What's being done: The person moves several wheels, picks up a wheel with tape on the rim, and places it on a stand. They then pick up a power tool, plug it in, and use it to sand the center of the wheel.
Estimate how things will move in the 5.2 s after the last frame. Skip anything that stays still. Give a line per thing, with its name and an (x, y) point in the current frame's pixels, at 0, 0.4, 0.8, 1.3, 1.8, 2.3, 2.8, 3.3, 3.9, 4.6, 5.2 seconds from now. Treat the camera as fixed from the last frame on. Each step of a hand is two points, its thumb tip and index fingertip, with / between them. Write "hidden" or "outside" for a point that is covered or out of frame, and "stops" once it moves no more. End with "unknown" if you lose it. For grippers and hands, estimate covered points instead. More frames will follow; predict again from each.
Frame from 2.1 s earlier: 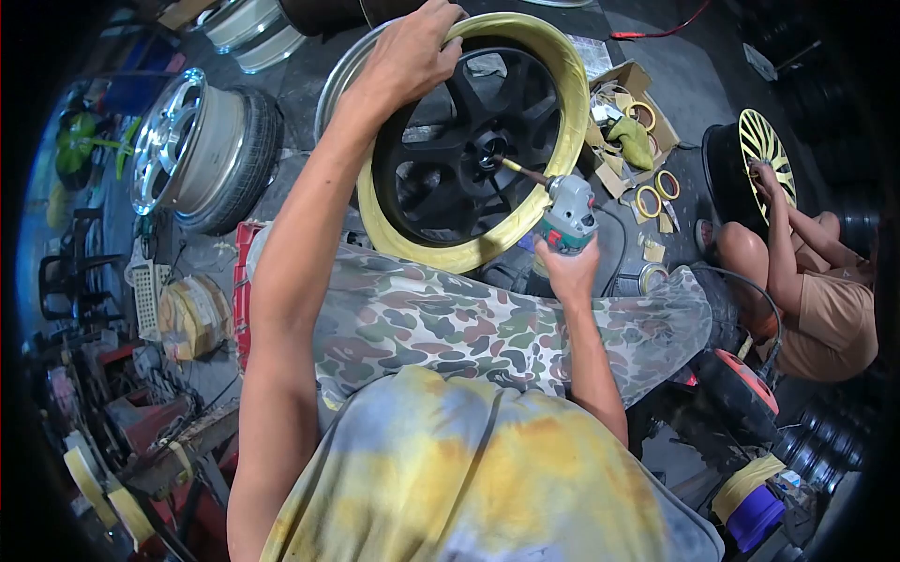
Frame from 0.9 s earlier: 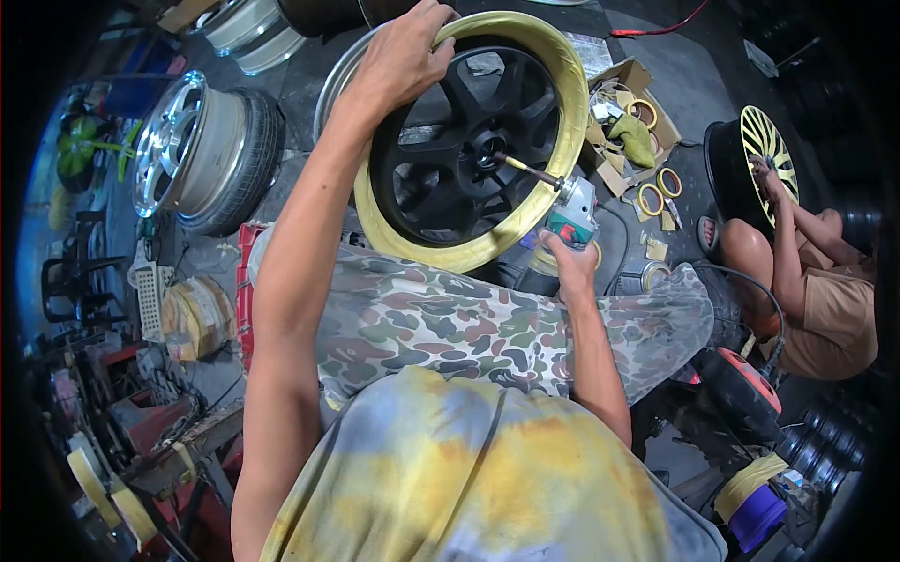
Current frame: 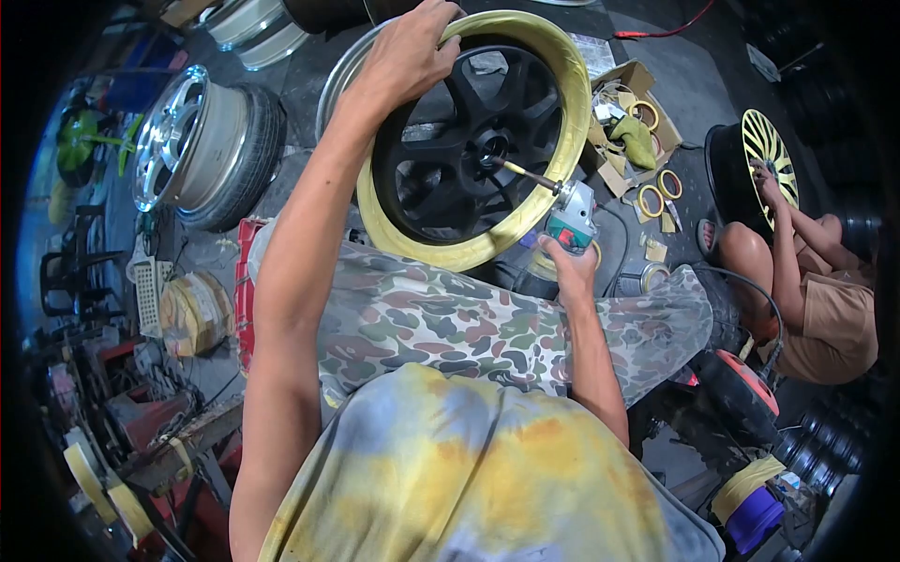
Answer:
black wheel with yellow-taped rim: (472, 142) (476, 147) (480, 147) (491, 143) (499, 130) (512, 118) (487, 139) (474, 128) (477, 133) stops
angle grinder with sanding rod: (571, 228) (577, 215) (580, 216) (578, 213) (595, 217) (632, 220) (614, 221) (583, 207) (573, 215) (568, 221) (572, 223)
left hand: (456, 32)/(462, 18) (468, 34)/(472, 22) (482, 29)/(482, 21) (498, 17)/(499, 13) (512, 3)/outside (450, 199)/(435, 190) (401, 87)/(378, 87) (435, 30)/(415, 18) (452, 33)/(435, 16) stops
right hand: (543, 237)/(556, 226) (547, 226)/(578, 207) (550, 228)/(584, 205) (547, 222)/(577, 203) (569, 220)/(587, 212) (610, 212)/(616, 207) (587, 221)/(608, 211) (552, 216)/(585, 193) (541, 224)/(575, 204) stops

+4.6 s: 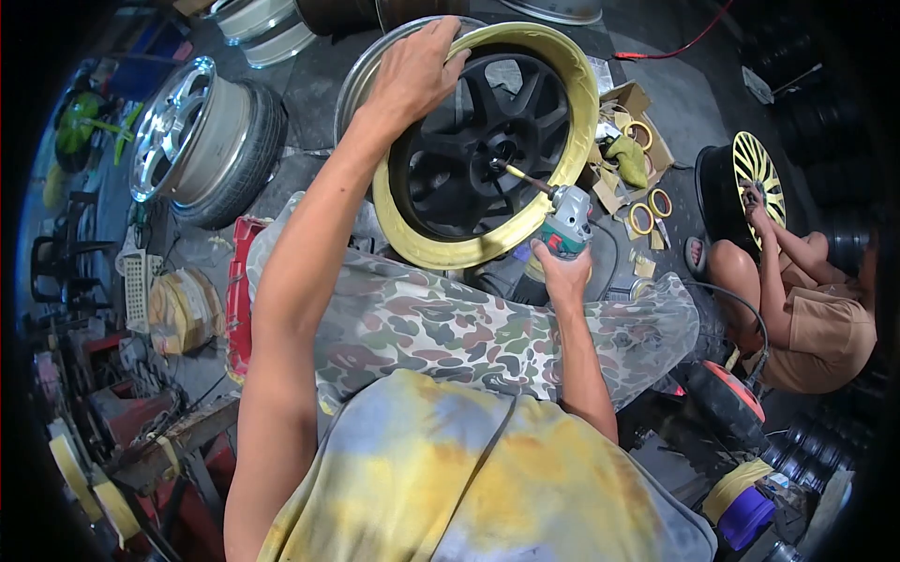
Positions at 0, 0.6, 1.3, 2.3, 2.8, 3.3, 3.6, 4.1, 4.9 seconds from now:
black wheel with yellow-taped rim: (484, 145) (486, 148) (489, 147) (488, 145) (488, 150) (481, 154) (481, 150) (493, 150) (536, 127)
angle grinder with sanding rod: (564, 233) (567, 235) (564, 235) (562, 238) (569, 228) (580, 218) (569, 229) (578, 223) (608, 231)
left hand: (466, 49)/(453, 31) (469, 52)/(455, 34) (469, 53)/(454, 37) (470, 50)/(453, 42) (475, 53)/(457, 40) (478, 51)/(463, 40) (473, 47)/(460, 33) (489, 47)/(476, 32) (467, 188)/(455, 176)
right hand: (536, 237)/(564, 223) (539, 238)/(571, 221) (535, 238)/(560, 228) (537, 242)/(544, 236) (542, 233)/(564, 222) (548, 227)/(586, 206) (541, 237)/(573, 217) (549, 226)/(580, 213) (587, 227)/(593, 224)

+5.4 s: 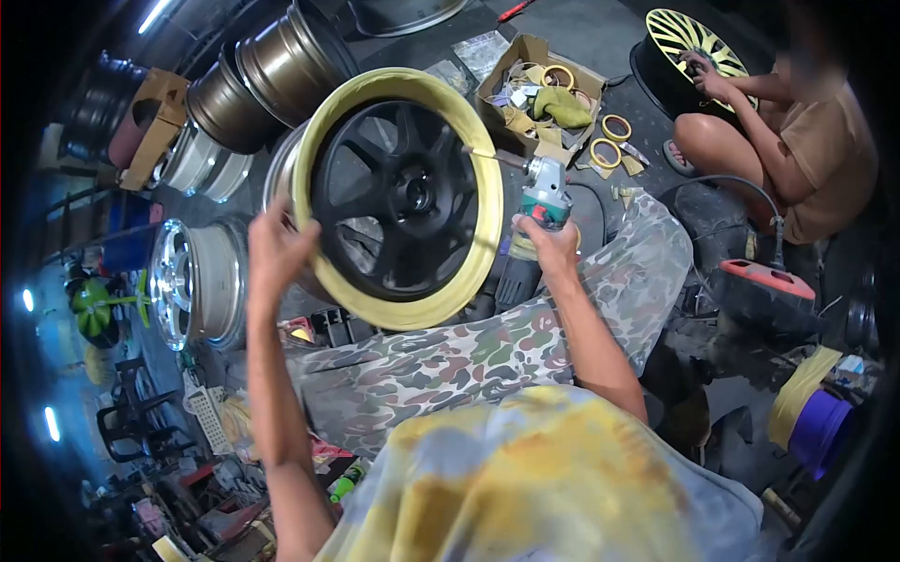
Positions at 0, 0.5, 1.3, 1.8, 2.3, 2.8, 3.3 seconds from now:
black wheel with yellow-taped rim: (398, 195) (381, 177) (372, 191) (374, 193) (373, 195) (376, 198) (381, 196)
angle grinder with sanding rod: (543, 208) (510, 212) (500, 219) (499, 222) (504, 213) (507, 205) (499, 207)
left hand: (312, 218)/(303, 204) (317, 131)/(288, 118) (322, 136)/(290, 122) (331, 136)/(296, 120) (328, 139)/(293, 123) (330, 141)/(295, 125) (335, 136)/(300, 122)
right hand: (519, 215)/(532, 205) (484, 232)/(508, 202) (477, 238)/(505, 201) (475, 243)/(502, 209) (479, 234)/(506, 195) (484, 231)/(509, 194) (473, 230)/(502, 194)

